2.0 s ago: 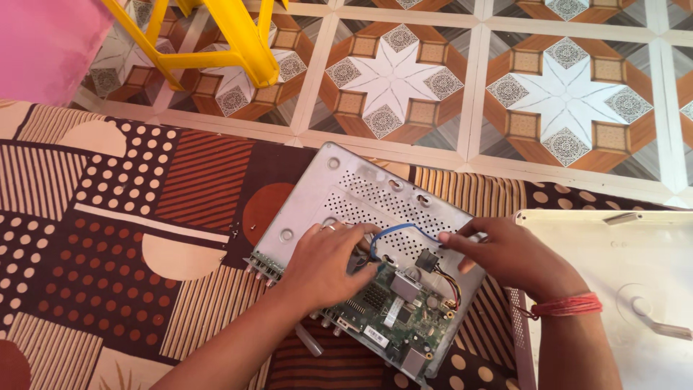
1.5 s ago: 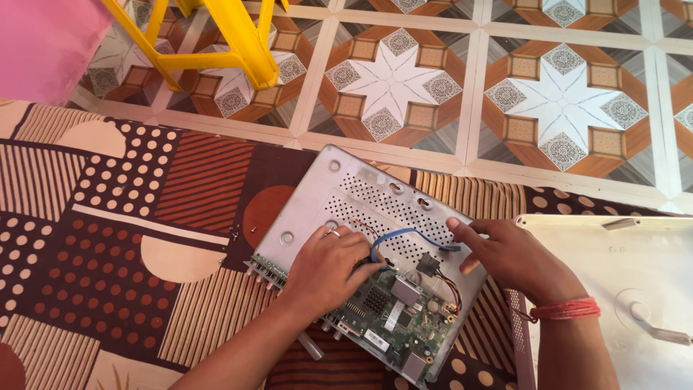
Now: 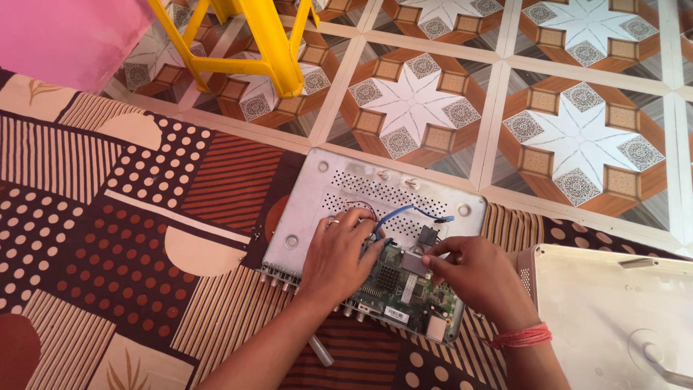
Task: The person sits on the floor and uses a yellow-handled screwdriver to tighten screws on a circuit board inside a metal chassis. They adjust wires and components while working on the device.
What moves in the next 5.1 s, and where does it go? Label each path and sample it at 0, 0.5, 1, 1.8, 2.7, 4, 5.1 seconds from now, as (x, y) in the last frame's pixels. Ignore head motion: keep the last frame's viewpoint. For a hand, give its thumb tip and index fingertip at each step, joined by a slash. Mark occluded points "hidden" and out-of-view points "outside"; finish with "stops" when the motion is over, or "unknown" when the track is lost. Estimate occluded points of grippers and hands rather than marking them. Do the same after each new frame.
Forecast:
left hand: (382, 244)/(376, 232) (382, 247)/(380, 233) (368, 259)/(375, 236) (370, 258)/(378, 238) (367, 257)/(376, 237) (358, 255)/(365, 236) (359, 252)/(366, 239)
right hand: (427, 259)/(432, 262) (401, 272)/(410, 261) (401, 273)/(409, 266) (412, 278)/(391, 268) (406, 299)/(375, 279) (440, 246)/(441, 237) (424, 253)/(432, 247)

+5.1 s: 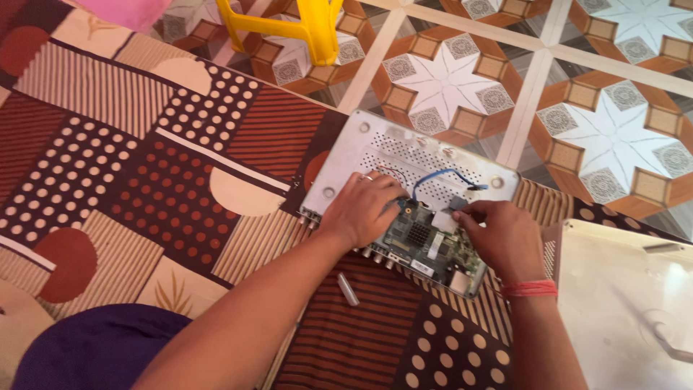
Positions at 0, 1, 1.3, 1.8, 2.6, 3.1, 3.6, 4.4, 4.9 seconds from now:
yellow-handled screwdriver: hidden hidden hidden hidden (559, 257) hidden hidden (504, 229) (506, 229)
right hand: (455, 214)/(462, 211) (455, 240)/(470, 235) (440, 266)/(447, 258) (429, 273)/(432, 263) (602, 177)/(573, 179) (503, 249)/(506, 248) (500, 260)/(510, 253) (488, 241)/(493, 236) (486, 241)/(493, 238)

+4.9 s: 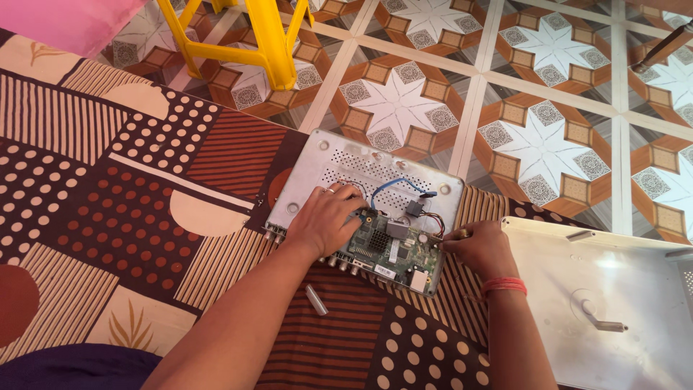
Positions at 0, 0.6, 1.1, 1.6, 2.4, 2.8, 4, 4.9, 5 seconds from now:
yellow-handled screwdriver: (461, 234) (463, 236) (455, 243) (529, 242) (498, 229) (479, 227) (472, 226) stops
left hand: (358, 221)/(363, 206) (357, 221)/(362, 206) (399, 238)/(406, 197) (407, 263)/(418, 219) stops
right hand: (445, 246)/(451, 242) (443, 245)/(450, 242) (440, 245)/(447, 239) (545, 208)/(550, 203) (501, 216)/(518, 198) (484, 219)/(499, 206) (473, 222)/(482, 207) (469, 225)/(477, 207) (468, 226)/(476, 207)

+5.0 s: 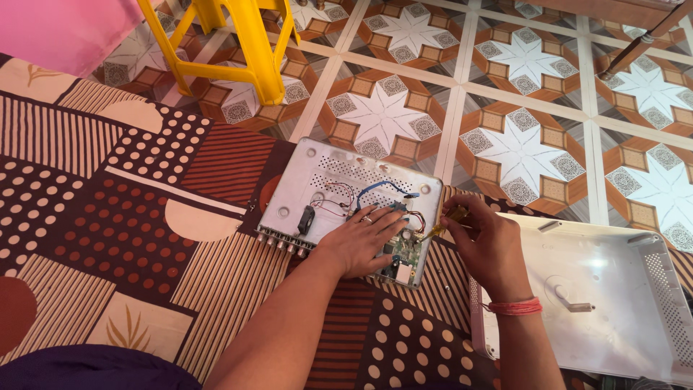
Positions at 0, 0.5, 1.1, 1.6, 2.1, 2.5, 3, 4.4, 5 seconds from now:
yellow-handled screwdriver: (445, 223) (447, 222) (446, 235) (443, 237) (444, 244) (447, 248) (445, 232) (440, 245) (439, 240)
right hand: (444, 221)/(451, 204) (451, 219)/(455, 205) (445, 230)/(441, 229) (434, 243)/(439, 236) (429, 236)/(428, 232) (430, 236)/(425, 231) (429, 239)/(436, 228) (427, 242)/(433, 239) (425, 240)/(430, 235)

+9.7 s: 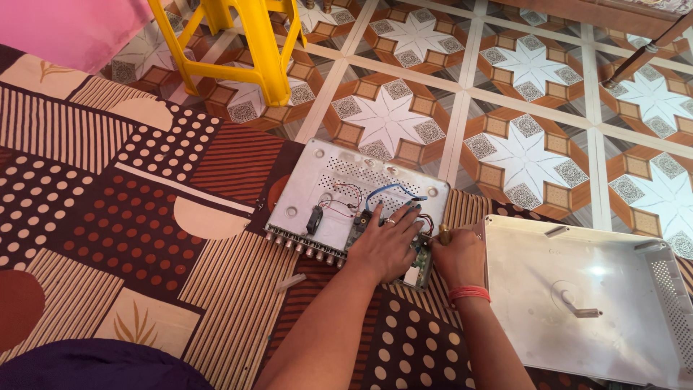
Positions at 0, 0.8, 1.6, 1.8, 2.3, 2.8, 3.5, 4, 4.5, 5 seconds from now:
yellow-handled screwdriver: (445, 235) (485, 223) (447, 226) (447, 226) (449, 225) (449, 225) (451, 228) (458, 225) (449, 234) (438, 241)
right hand: (432, 240)/(443, 243) (495, 193)/(489, 213) (438, 214)/(454, 216) (437, 213)/(454, 216) (438, 213)/(455, 215) (438, 213)/(455, 216) (445, 222)/(453, 218) (456, 218)/(464, 215) (442, 237)/(448, 232) (439, 241)/(439, 233)

